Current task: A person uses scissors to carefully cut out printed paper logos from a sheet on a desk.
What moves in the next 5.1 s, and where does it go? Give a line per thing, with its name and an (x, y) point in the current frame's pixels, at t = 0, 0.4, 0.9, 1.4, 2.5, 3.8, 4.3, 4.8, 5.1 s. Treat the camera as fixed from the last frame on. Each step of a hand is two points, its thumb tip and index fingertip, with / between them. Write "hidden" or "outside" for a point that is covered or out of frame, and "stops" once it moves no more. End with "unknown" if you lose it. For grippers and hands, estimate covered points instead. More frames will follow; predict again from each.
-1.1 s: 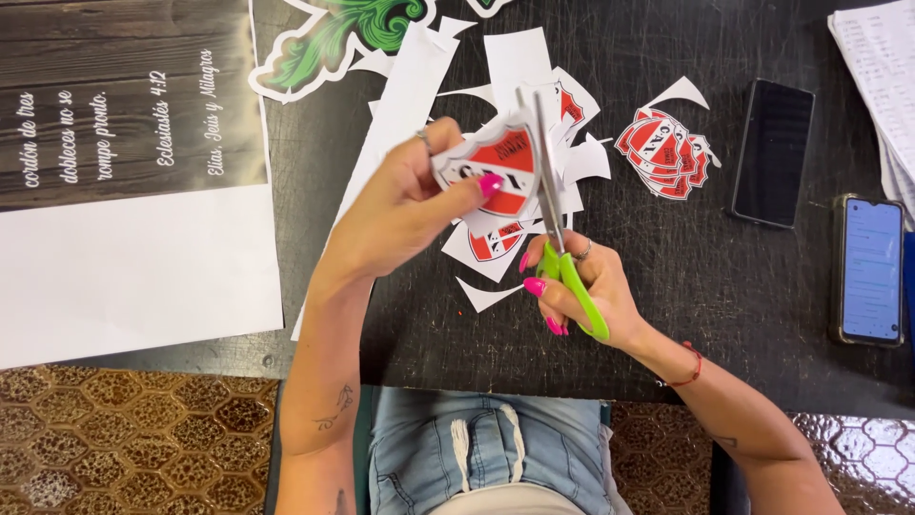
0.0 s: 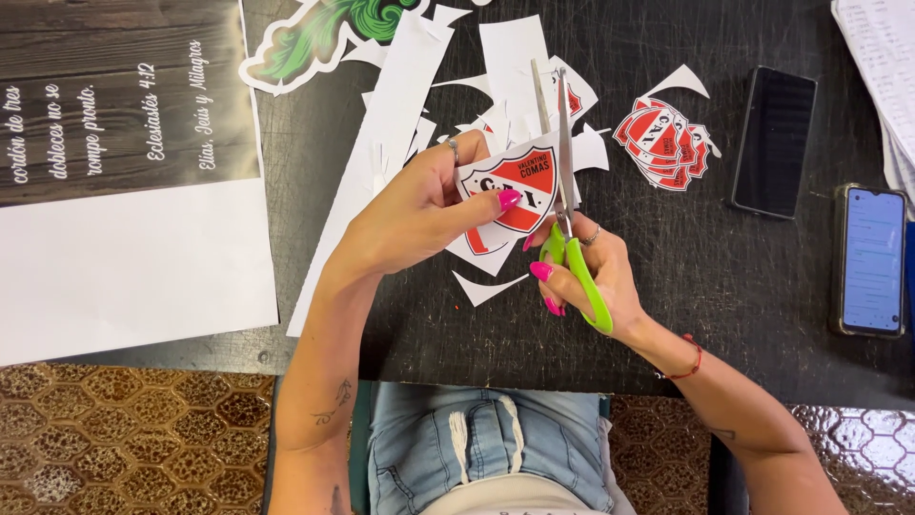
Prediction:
green-handled scissors: (565, 219) (560, 221) (571, 202) (586, 189) (569, 202) (561, 224) (553, 221) stops
red and white paper shield logo: (512, 186) (504, 187) (524, 163) (518, 139) (520, 160) (485, 188) (481, 185) (486, 188) (493, 182)
left hand: (510, 196)/(532, 190) (503, 196)/(512, 197) (526, 174)/(514, 165) (535, 150)/(528, 138) (534, 165)/(526, 167) (482, 207)/(493, 188) (487, 208)/(499, 184) (489, 213)/(504, 188) (507, 210)/(520, 178)
right hand: (535, 265)/(535, 247) (536, 269)/(535, 252) (545, 252)/(546, 235) (547, 237)/(546, 205) (540, 246)/(541, 227) (562, 279)/(548, 245) (560, 281)/(541, 252) (548, 281)/(533, 251) (544, 272)/(531, 246)

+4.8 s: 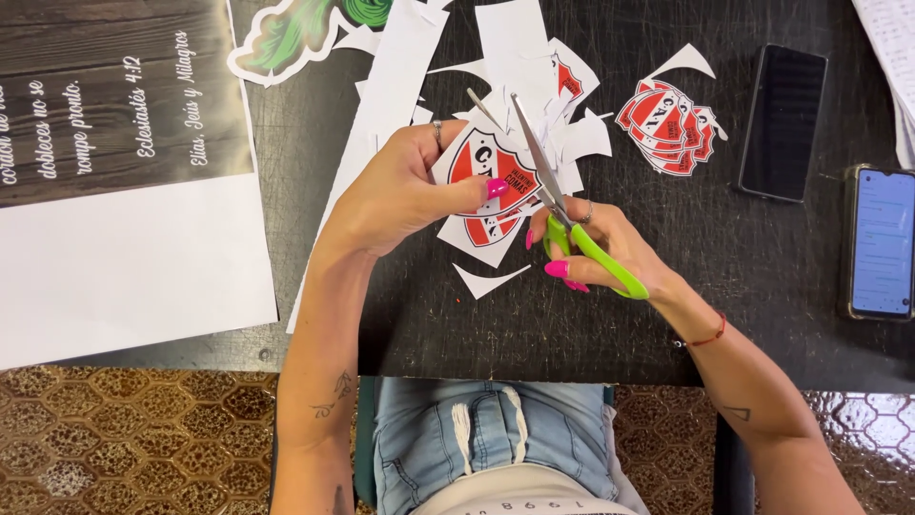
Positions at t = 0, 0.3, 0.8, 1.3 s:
green-handled scissors: (556, 206) (557, 203) (563, 189) (568, 186)
red and white paper shield logo: (488, 176) (495, 169) (513, 156) (521, 147)
left hand: (490, 203)/(506, 175) (509, 199)/(523, 165) (530, 182)/(533, 148) (531, 158)/(528, 127)
right hand: (553, 271)/(536, 240) (548, 262)/(535, 235) (545, 251)/(534, 224) (542, 239)/(537, 220)

